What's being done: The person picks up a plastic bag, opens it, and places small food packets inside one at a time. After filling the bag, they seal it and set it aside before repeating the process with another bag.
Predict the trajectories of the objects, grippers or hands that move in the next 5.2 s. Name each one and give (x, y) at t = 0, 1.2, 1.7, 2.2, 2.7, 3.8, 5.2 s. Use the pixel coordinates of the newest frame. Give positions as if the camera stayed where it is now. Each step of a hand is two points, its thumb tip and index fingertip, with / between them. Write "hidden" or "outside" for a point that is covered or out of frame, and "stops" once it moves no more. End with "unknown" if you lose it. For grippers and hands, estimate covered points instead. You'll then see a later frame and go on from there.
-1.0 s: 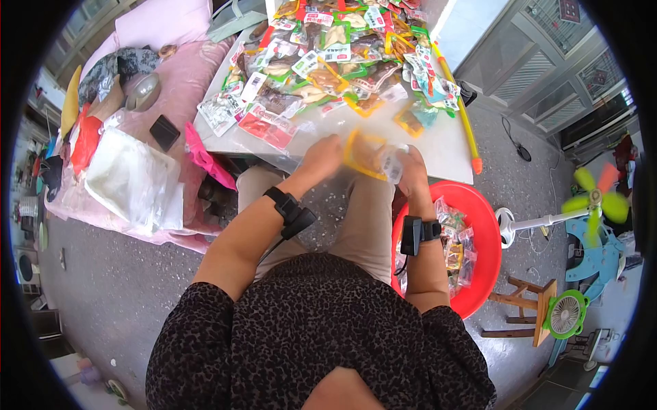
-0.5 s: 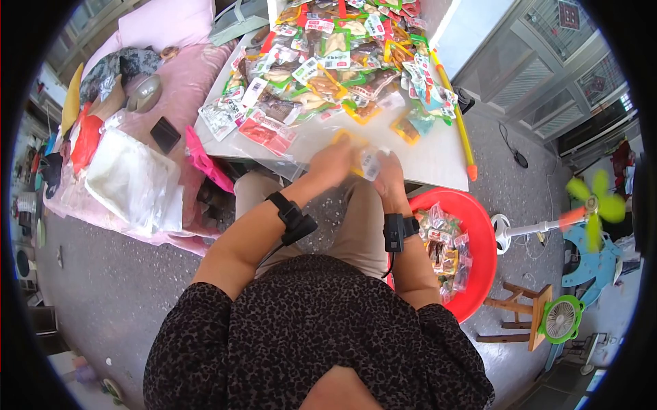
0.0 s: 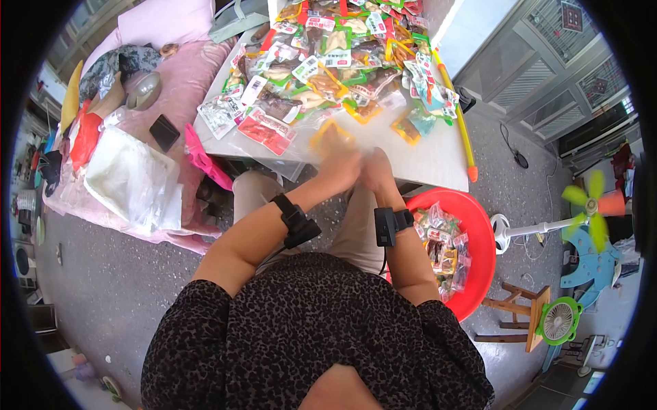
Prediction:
yellow-edged food packet: (333, 141) (329, 133) (328, 134) (324, 131) (323, 129) (330, 134) (322, 129)
yellow-edged food packet: (408, 129) (401, 118) (395, 124) (385, 131) (362, 131) (389, 165) (356, 151)
left hand: (358, 164)/(360, 161) (348, 158)/(346, 159) (348, 157)/(348, 151) (345, 152)/(346, 149) (344, 150)/(342, 151) (356, 150)/(357, 145) (356, 160)/(354, 158)
right hand: (358, 156)/(355, 156) (403, 124)/(405, 122) (405, 127)/(403, 126) (355, 141)/(356, 131) (381, 132)/(384, 120) (406, 171)/(406, 160) (368, 163)/(366, 152)

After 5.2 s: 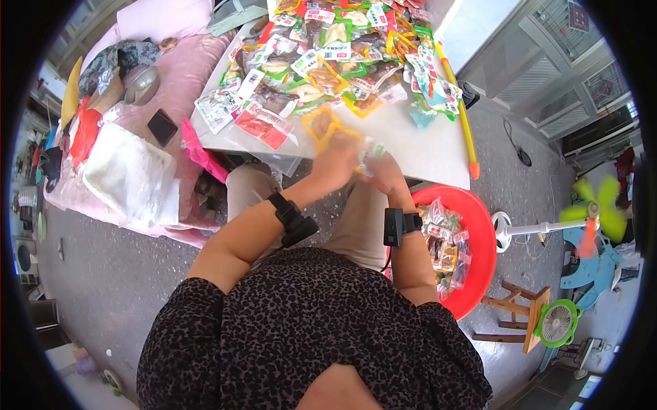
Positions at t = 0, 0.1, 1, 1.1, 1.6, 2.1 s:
yellow-edged food packet: (352, 147) (346, 145) (314, 141) stops
yellow-edged food packet: (369, 100) (369, 100) (369, 100) (369, 100) (364, 102) (380, 115)
left hand: (353, 155)/(352, 154) (352, 161)/(352, 159) (347, 162)/(346, 161) (346, 160)/(344, 159) (347, 166)/(344, 165) (349, 163)/(348, 153)
right hand: (366, 158)/(364, 148) (361, 160)/(358, 150) (379, 126)/(377, 126) (382, 117)/(381, 116) (370, 104)/(370, 110) (390, 120)/(389, 124)

